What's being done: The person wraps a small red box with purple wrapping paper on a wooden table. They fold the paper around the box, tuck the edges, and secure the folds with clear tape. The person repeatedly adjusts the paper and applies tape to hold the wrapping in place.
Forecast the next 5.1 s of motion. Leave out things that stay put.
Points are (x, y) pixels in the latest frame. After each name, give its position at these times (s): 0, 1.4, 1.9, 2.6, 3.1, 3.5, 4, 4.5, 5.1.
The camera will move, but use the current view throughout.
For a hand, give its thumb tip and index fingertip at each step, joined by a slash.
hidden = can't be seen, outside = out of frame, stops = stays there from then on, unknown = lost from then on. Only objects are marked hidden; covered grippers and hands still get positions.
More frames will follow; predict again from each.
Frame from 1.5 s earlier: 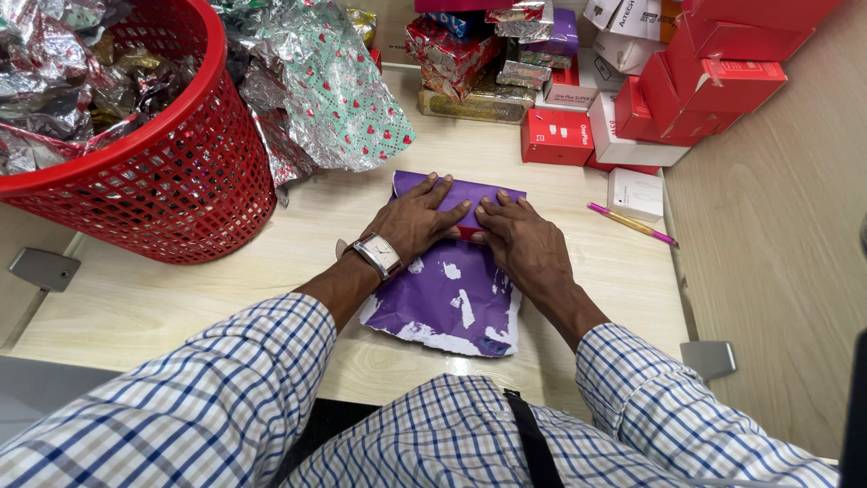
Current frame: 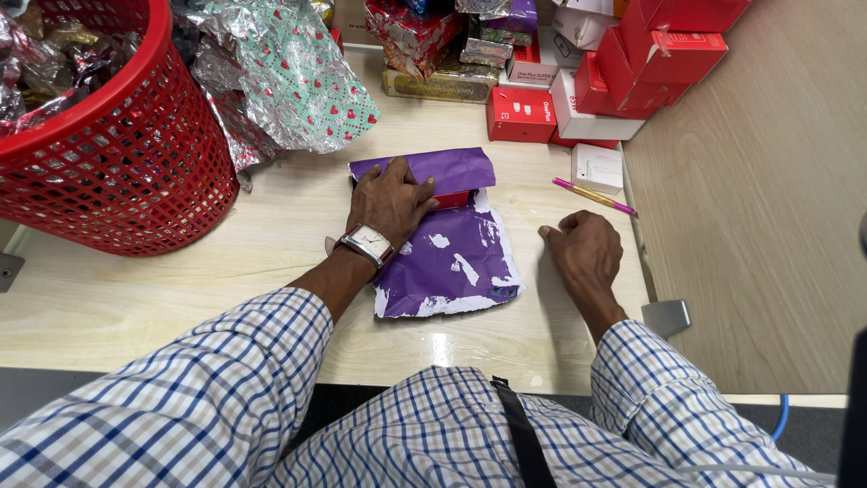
clear tape strip: hidden (509, 152) (447, 185) (443, 198) (437, 186) hidden hidden hidden hidden
left hand: (438, 205)/(433, 189) (433, 202)/(427, 201) (433, 205)/(421, 170) (432, 207)/(432, 186) (450, 216)/(432, 195) (443, 210)/(426, 189) stops
right hand: (542, 234)/(563, 232) (506, 148)/(527, 150) (457, 198)/(472, 202) (451, 217)/(471, 225) (444, 222)/(478, 221) (444, 223)/(476, 223) (443, 224)/(478, 224) (445, 229)/(471, 226) (444, 304)/(452, 246)

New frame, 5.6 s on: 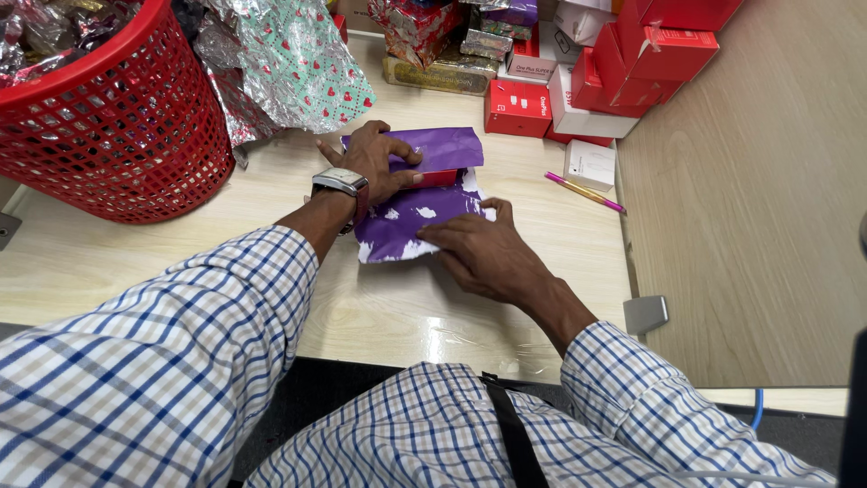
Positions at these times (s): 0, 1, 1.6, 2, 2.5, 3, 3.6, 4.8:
purple wrapping paper: (423, 197) (438, 185) (452, 190) (451, 186) (448, 181) (434, 208) (424, 204) (429, 189)
left hand: (421, 183)/(415, 162) (407, 194)/(420, 177) (425, 213)/(423, 204) (427, 264)/(436, 193) (442, 259)/(435, 193) (451, 254)/(437, 193) (425, 243)/(423, 214) (403, 212)/(430, 187)
right hand: (441, 256)/(421, 238) (484, 179)/(477, 153) (481, 178)/(521, 128) (466, 180)/(468, 185) (475, 163)/(489, 183) (457, 205)/(452, 213) (442, 238)/(440, 199) (458, 231)/(452, 196)

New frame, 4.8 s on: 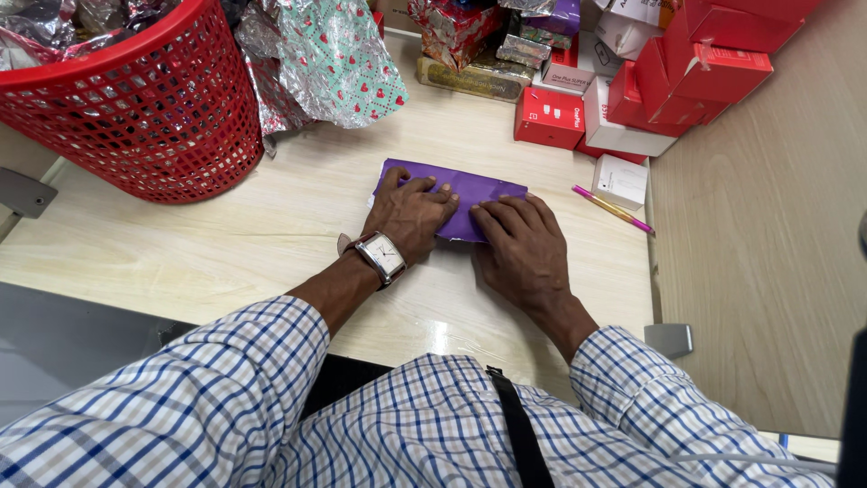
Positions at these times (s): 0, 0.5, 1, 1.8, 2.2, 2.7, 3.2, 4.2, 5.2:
purple wrapping paper: (455, 201) (457, 197) (459, 193) (476, 233) (472, 236) (467, 233) (472, 212) (457, 161) (449, 138)
pink and gold pen: (612, 209) (612, 209) (612, 209) (612, 209) (612, 209) (612, 209) (612, 209) (612, 209) (567, 215)
left hand: (426, 221)/(455, 198) (430, 215)/(458, 201) (436, 212)/(463, 204) (461, 241)/(465, 197) (466, 230)/(468, 193) (473, 219)/(471, 202) (470, 225)/(469, 203) (432, 198)/(460, 176) (417, 196)/(456, 165)
right hand: (482, 246)/(479, 211) (486, 242)/(471, 207) (486, 234)/(475, 207) (493, 213)/(497, 201) (484, 215)/(482, 203) (482, 219)/(477, 200) (487, 216)/(482, 201) (555, 243)/(562, 238) (575, 232)/(579, 219)

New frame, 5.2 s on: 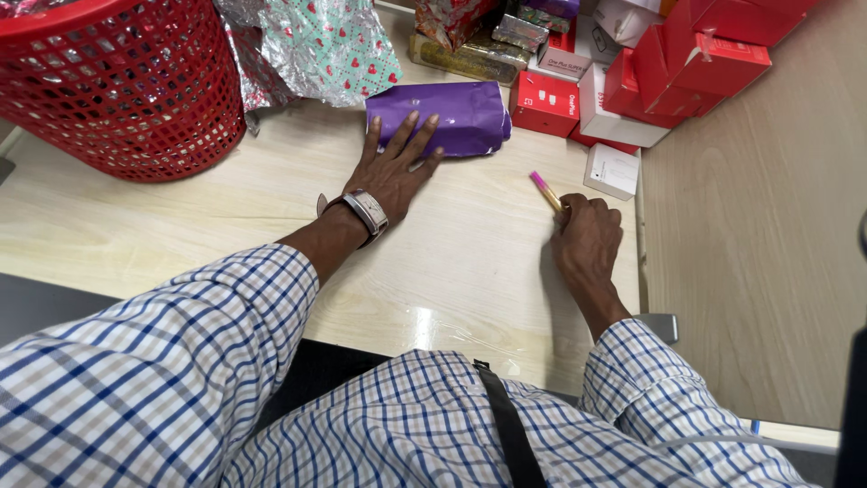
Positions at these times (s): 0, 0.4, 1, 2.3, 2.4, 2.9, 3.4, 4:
purple wrapping paper: (438, 119) (425, 105) stops
pink and gold pen: (554, 201) (501, 179) (430, 213) (470, 201) (474, 204) (497, 218) (536, 222) (465, 202)
small clear tape piece: hidden hidden hidden hidden hidden (388, 210) (358, 222) (324, 236)
left hand: (404, 179)/(444, 148) (332, 197)/(354, 176) (344, 239)/(341, 236) (421, 217)/(419, 218) (410, 196)/(408, 202) (375, 187)/(384, 196) (366, 205)/(365, 207) (315, 233)/(326, 218)
right hand: (562, 219)/(566, 206) (487, 190)/(496, 190) (415, 214)/(429, 215) (455, 192)/(460, 200) (463, 191)/(463, 200) (466, 207)/(494, 181) (425, 227)/(419, 224) (470, 207)/(477, 205)

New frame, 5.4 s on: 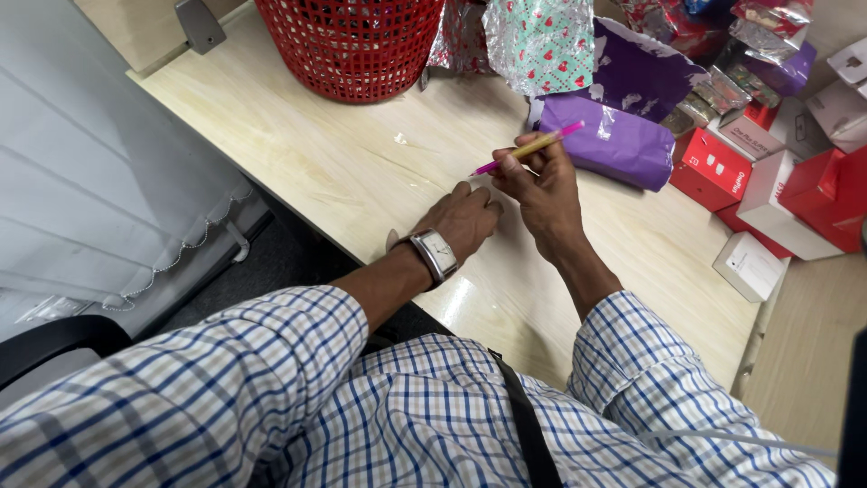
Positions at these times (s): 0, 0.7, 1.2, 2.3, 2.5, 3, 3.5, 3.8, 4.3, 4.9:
pink and gold pen: (530, 148) (465, 154) (501, 160) hidden hidden (788, 227) stops
small clear tape piece: hidden (426, 190) hidden (621, 175) (621, 174) (619, 191) (610, 188) (601, 197) (595, 205) (590, 202)
left hand: (476, 230)/(485, 221) (456, 235)/(470, 226) (519, 277)/(528, 274) (605, 158)/(597, 141) (597, 157)/(590, 134) (609, 197)/(610, 187) (609, 190)/(597, 189) (596, 203)/(592, 199) (588, 211)/(583, 206) (586, 207)/(581, 205)
right hand: (508, 158)/(519, 142) (454, 175)/(457, 163) (492, 178)/(487, 169) (651, 183)/(622, 195) (642, 190)/(633, 199) (649, 190)/(631, 203) (650, 195)/(645, 180) (617, 203)/(611, 187) (601, 217)/(605, 207) (594, 212)/(592, 214)

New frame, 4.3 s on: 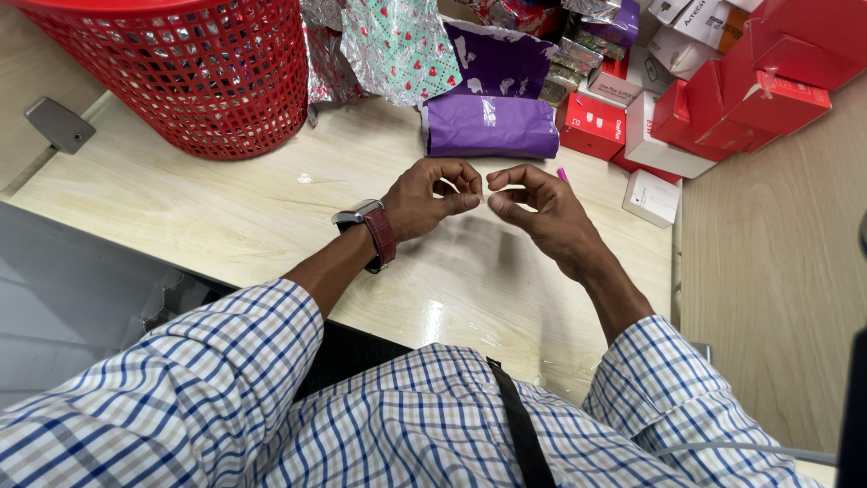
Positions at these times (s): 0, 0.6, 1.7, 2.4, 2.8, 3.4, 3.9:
purple wrapping paper: (492, 100) (492, 100) (492, 100) (504, 97) (497, 158) (499, 180) (506, 186)
clear tape strip: (489, 111) (489, 111) (489, 111) (489, 108) (514, 176) (510, 187) hidden
small clear tape piece: (484, 197) (479, 195) (495, 208) (538, 188) (562, 177) (524, 207) hidden
left hand: (480, 204)/(475, 200) (477, 201)/(472, 199) (487, 206)/(492, 153) (488, 117)/(489, 72) (507, 174)/(498, 165) (499, 167)/(463, 66) (506, 181)/(478, 140)
right hand: (491, 206)/(493, 195) (485, 203)/(484, 206) (536, 169)/(518, 164) (551, 207)/(553, 210) (565, 188)/(565, 196) (532, 213)/(540, 215) (523, 219)/(533, 221)

